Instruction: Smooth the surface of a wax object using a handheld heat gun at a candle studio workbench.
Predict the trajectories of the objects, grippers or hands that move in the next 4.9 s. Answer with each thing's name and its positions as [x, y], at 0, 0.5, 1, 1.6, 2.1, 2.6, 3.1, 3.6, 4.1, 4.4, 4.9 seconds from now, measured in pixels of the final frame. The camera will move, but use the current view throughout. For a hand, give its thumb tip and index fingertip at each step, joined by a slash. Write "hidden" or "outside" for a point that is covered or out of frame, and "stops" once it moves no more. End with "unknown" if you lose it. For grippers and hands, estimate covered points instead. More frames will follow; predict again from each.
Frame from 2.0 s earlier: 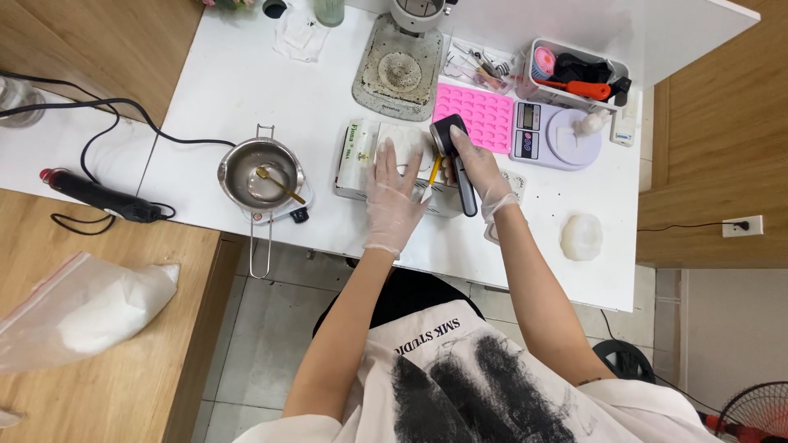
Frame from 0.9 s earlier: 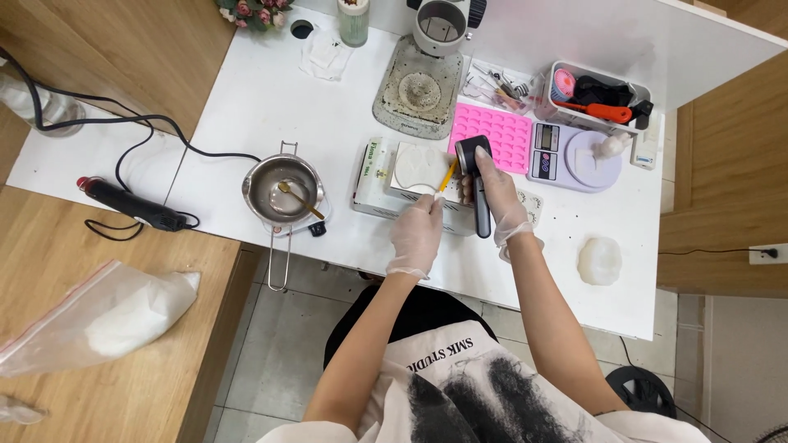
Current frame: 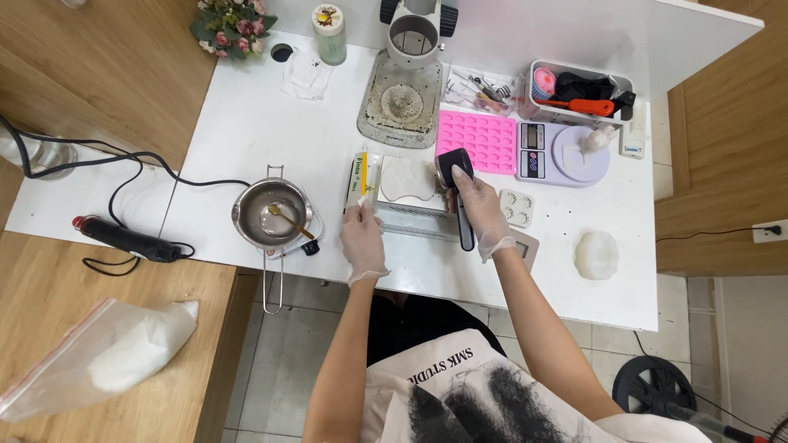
left hand: [367, 203]/[375, 214] [365, 210]/[378, 232] [401, 238]/[391, 241] [433, 208]/[401, 168] [438, 210]/[417, 168] [438, 214]/[420, 168] [437, 215]/[421, 171] [432, 220]/[426, 176] [432, 219]/[422, 171] [433, 218]/[422, 170] [439, 220]/[421, 169]

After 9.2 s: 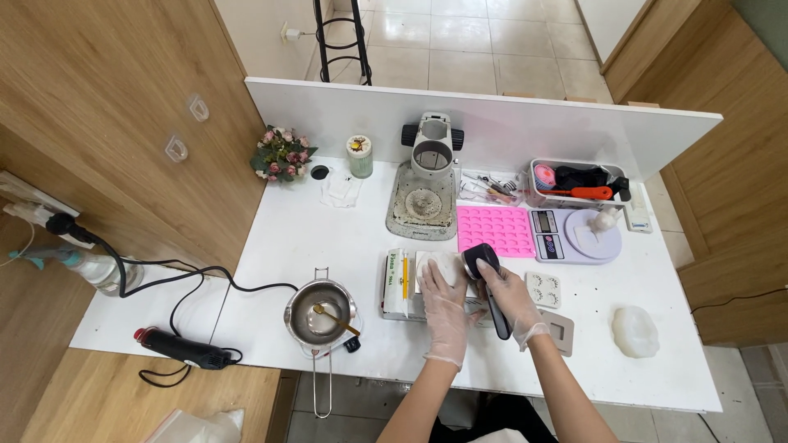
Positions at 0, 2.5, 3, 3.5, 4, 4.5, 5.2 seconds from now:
black handheld blower: [488, 282] hidden [496, 286] [498, 261] [499, 275] stops

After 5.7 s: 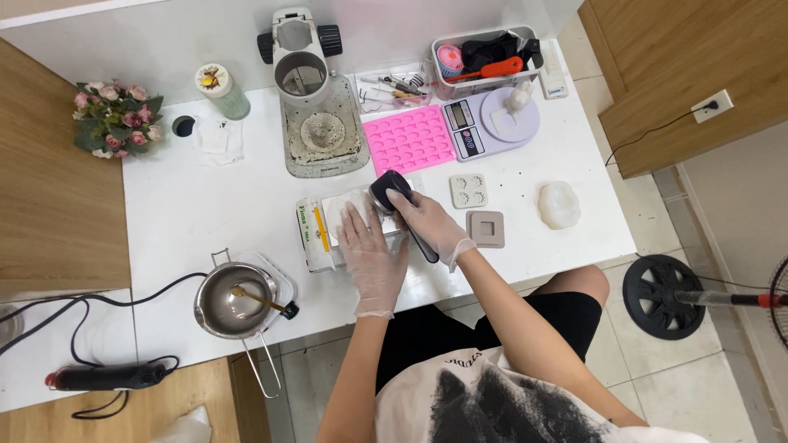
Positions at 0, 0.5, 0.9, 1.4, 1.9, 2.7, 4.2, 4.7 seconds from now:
left hand: [407, 237]/[367, 204] [407, 238]/[372, 200] [406, 238]/[374, 202] [404, 238]/[379, 206] [402, 233]/[372, 201] [384, 246]/[358, 218] [382, 259]/[376, 219] [387, 259]/[379, 220]

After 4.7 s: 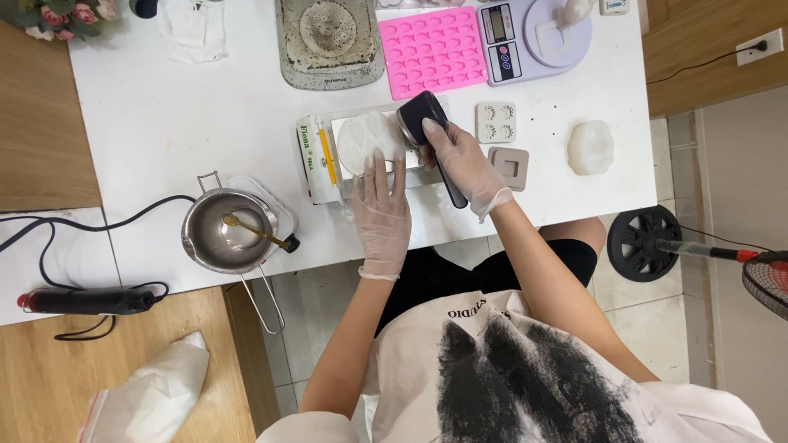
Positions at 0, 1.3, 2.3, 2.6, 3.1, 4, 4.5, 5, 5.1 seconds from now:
left hand: [396, 196]/[394, 152] [406, 176]/[389, 126] [406, 178]/[394, 129] [396, 175]/[394, 131] [403, 181]/[387, 131] [391, 160]/[387, 131] [385, 157]/[372, 129] [414, 180]/[388, 126] [413, 180]/[388, 127]

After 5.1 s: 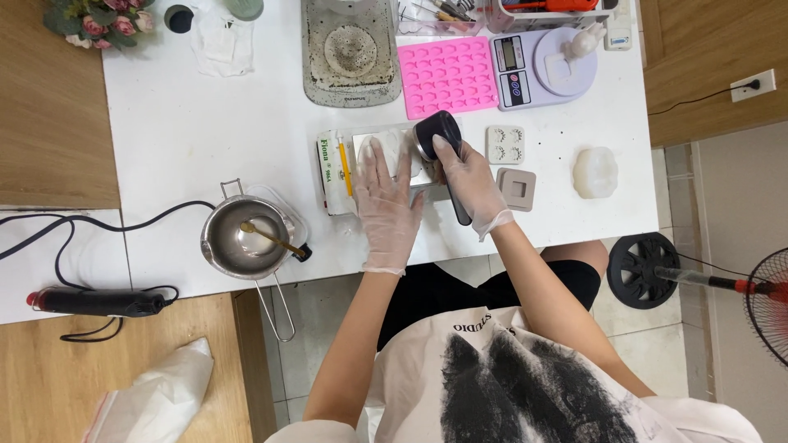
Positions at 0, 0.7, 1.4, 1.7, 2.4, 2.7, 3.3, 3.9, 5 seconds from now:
left hand: [422, 193]/[401, 141] [410, 175]/[385, 140] [339, 167]/[390, 134] [342, 166]/[393, 134] [424, 183]/[388, 141] [422, 182]/[388, 140] [420, 184]/[382, 139] [422, 182]/[393, 142] [394, 157]/[390, 148]

